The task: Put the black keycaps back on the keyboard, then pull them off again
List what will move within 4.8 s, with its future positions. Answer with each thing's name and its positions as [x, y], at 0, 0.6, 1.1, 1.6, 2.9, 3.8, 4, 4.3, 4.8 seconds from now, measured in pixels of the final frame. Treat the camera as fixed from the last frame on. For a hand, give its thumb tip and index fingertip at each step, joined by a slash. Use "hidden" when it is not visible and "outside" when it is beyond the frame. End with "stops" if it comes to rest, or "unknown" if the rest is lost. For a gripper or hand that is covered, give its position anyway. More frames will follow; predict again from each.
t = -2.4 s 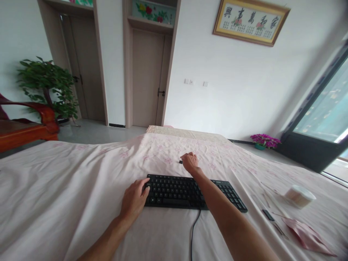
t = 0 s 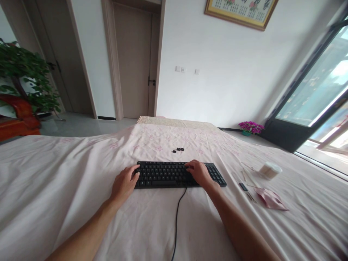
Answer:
black keycap: [186, 167] [187, 168] [181, 180] [178, 181] [178, 183] hidden hidden hidden hidden
right hand: [189, 169]/[185, 165] [189, 170]/[186, 166] [185, 181]/[180, 178] [182, 182]/[177, 182] [182, 182]/[180, 189] [192, 172]/[182, 170] [185, 161]/[180, 158] [177, 153]/[173, 151] [174, 154]/[170, 153]

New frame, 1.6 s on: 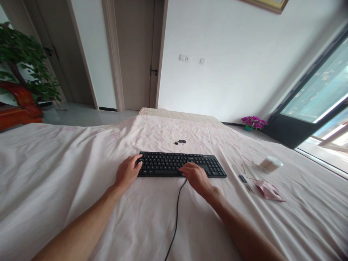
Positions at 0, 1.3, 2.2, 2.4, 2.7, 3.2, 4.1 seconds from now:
right hand: [184, 172]/[179, 172] [184, 172]/[181, 178] [194, 163]/[184, 160] [188, 152]/[182, 150] [180, 144]/[175, 142] [176, 145]/[172, 145] [174, 149]/[171, 147]

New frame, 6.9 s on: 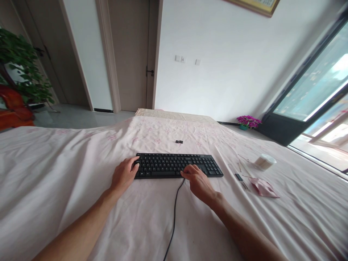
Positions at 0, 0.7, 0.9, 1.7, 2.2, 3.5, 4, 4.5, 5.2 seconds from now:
black keycap: [177, 141] [177, 141] [177, 141] [171, 147] [174, 147] [188, 173] [188, 173] [188, 174] hidden
right hand: [191, 177]/[179, 175] [187, 146]/[181, 143] [182, 143]/[177, 139] [172, 148]/[169, 146] [175, 148]/[173, 146] [191, 173]/[186, 172] [190, 172]/[188, 178] [193, 176]/[186, 178] [192, 148]/[185, 143]

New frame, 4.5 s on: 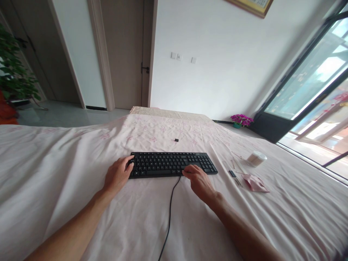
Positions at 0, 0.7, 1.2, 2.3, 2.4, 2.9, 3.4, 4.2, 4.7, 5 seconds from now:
black keycap: [176, 140] [176, 140] [175, 139] [185, 148] [187, 155] [189, 168] stops
right hand: [188, 174]/[182, 175] [187, 146]/[181, 141] [177, 140]/[175, 141] [186, 150]/[183, 147] [190, 157]/[185, 154] [192, 170]/[188, 168] [192, 171]/[187, 172] [192, 171]/[188, 175] stops

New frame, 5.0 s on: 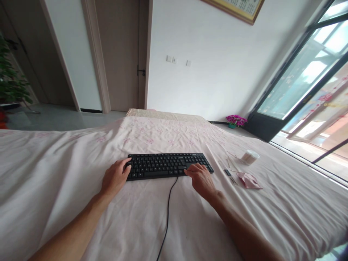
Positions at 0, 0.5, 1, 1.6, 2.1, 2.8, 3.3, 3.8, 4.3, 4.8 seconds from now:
left hand: [129, 165]/[130, 159] [128, 166]/[130, 159] [128, 166]/[130, 159] [129, 166]/[130, 159] [129, 166]/[130, 159] [129, 166]/[130, 159] [129, 166]/[130, 159] [129, 166]/[130, 159] [136, 169]/[136, 159] [150, 173]/[149, 161]
right hand: [191, 173]/[183, 174] [192, 174]/[183, 172] [188, 173]/[185, 170] [189, 170]/[187, 169] [187, 171]/[185, 170] [187, 171]/[186, 169] [187, 171]/[190, 167] [186, 169]/[190, 169] [193, 163]/[194, 163] [191, 169]/[192, 158]

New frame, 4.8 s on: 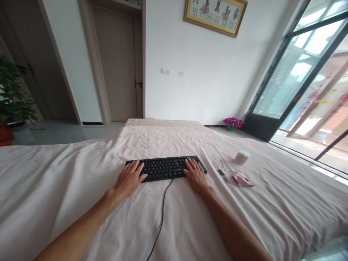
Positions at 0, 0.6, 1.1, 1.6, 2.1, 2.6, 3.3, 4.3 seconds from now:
left hand: [146, 176]/[145, 165] [126, 169]/[126, 167] [127, 169]/[127, 164] [128, 166]/[128, 163] stops
right hand: [185, 170]/[185, 160] [201, 165]/[205, 160] [197, 166]/[202, 160] [201, 165]/[203, 159] [199, 166]/[202, 160] stops

